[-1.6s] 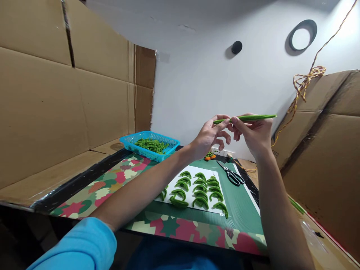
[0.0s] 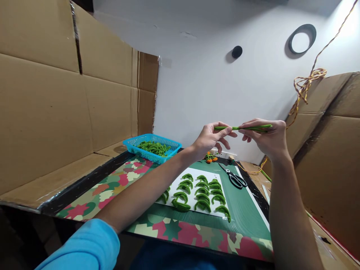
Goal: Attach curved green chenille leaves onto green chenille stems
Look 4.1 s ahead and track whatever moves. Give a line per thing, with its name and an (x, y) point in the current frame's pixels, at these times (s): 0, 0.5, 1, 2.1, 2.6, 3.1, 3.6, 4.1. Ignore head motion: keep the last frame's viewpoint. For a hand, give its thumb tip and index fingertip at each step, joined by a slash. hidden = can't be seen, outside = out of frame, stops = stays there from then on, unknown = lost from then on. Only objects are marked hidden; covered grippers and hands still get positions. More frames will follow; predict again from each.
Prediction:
green chenille leaf with stem ends: (238, 128) (238, 128) (237, 126) (230, 126) (231, 133) (231, 132) (229, 127) (228, 124)
right hand: (239, 129)/(241, 129) (240, 129)/(241, 128) (239, 127)/(241, 127) (237, 132)/(231, 133) (236, 136)/(232, 140) (233, 134)/(228, 137) (233, 133)/(230, 140) (232, 126)/(226, 126)

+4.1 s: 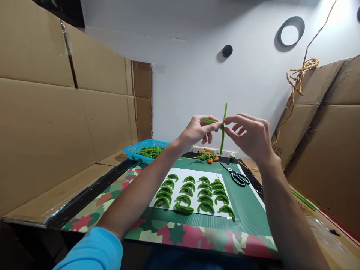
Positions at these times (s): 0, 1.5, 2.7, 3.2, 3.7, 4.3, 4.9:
green chenille leaf with stem ends: (223, 124) (223, 128) (219, 169) (218, 173) (221, 169) (222, 171) (220, 167)
left hand: (227, 124)/(222, 127) (225, 128)/(221, 130) (221, 170)/(216, 172) (218, 177)/(214, 177) (218, 170)/(213, 169) (213, 168)/(209, 169) (218, 172)/(214, 167)
right hand: (227, 126)/(221, 126) (226, 127)/(223, 130) (228, 175)/(217, 173) (217, 175)/(219, 180) (220, 168)/(222, 173) (219, 171)/(222, 179) (221, 170)/(220, 171)

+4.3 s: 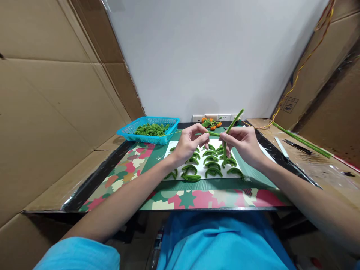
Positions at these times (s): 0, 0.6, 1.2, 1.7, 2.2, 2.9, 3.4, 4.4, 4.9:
green chenille leaf with stem ends: (223, 136) (220, 132) (221, 129) (211, 143) (213, 138) (212, 139) (211, 139) (215, 145) (217, 147)
left hand: (212, 134)/(207, 137) (218, 138)/(213, 134) (208, 130)/(204, 135) (212, 135)/(209, 139) (217, 141)/(214, 140) (214, 142)/(210, 147) (217, 140)/(212, 144) (221, 156)/(217, 157) (219, 158)/(213, 160)
right hand: (220, 137)/(224, 145) (222, 134)/(220, 136) (223, 133)/(222, 136) (210, 152)/(213, 156) (214, 144)/(216, 147) (213, 141)/(213, 143) (217, 141)/(217, 136) (216, 152)/(219, 152) (215, 149)/(218, 152)

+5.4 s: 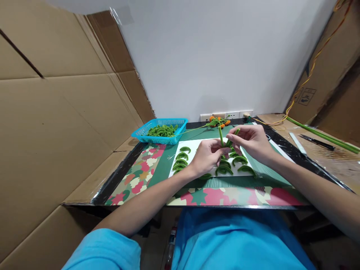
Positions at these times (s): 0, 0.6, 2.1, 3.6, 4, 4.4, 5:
left hand: (236, 149)/(231, 151) (232, 142)/(228, 146) (226, 138)/(222, 144) (232, 145)/(225, 148) (233, 144)/(227, 148) (227, 138)/(218, 147) (229, 144)/(219, 151)
right hand: (226, 139)/(228, 140) (232, 134)/(230, 129) (225, 142)/(229, 151) (226, 139)/(227, 139) (226, 138)/(227, 139) (228, 144)/(227, 146) (228, 152)/(229, 159)

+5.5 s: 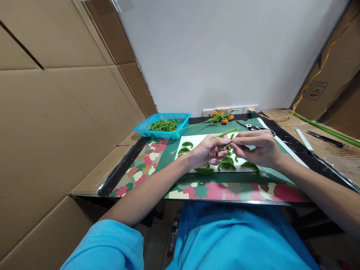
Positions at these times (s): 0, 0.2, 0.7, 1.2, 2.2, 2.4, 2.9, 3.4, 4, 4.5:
green chenille leaf with stem ends: (225, 139) (225, 136) (223, 139) (224, 141) (220, 135) (219, 134) (226, 135) (224, 140) (222, 141) (221, 138)
left hand: (232, 140)/(224, 146) (231, 136)/(225, 142) (238, 145)/(233, 147) (242, 150)/(232, 151) (231, 135)/(224, 137) (230, 133)/(223, 136) (232, 138)/(222, 142) (234, 145)/(226, 147) (236, 143)/(229, 145) (236, 140)/(229, 142)
right hand: (230, 148)/(229, 151) (232, 138)/(231, 142) (230, 140)/(231, 143) (237, 128)/(230, 131) (231, 138)/(230, 138) (233, 138)/(230, 139) (236, 138)/(228, 136) (239, 144)/(229, 145) (233, 139)/(236, 146) (233, 133)/(243, 144)

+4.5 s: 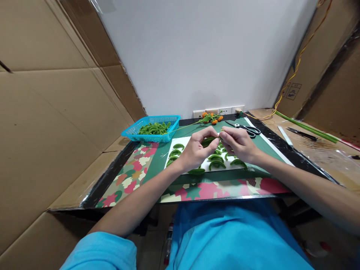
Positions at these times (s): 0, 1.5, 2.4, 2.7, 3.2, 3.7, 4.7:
green chenille leaf with stem ends: (209, 140) (208, 141) (218, 138) (212, 149) (211, 149) stops
left hand: (223, 141)/(217, 143) (218, 143)/(219, 144) (218, 141)/(219, 142) (224, 140)/(222, 149) (217, 143)/(214, 150) (223, 140)/(220, 147) (221, 145)/(213, 156)
right hand: (220, 135)/(231, 145) (221, 132)/(229, 143) (217, 133)/(229, 144) (222, 136)/(228, 146) (216, 135)/(231, 145) (220, 139)/(227, 147) (218, 142)/(228, 149)

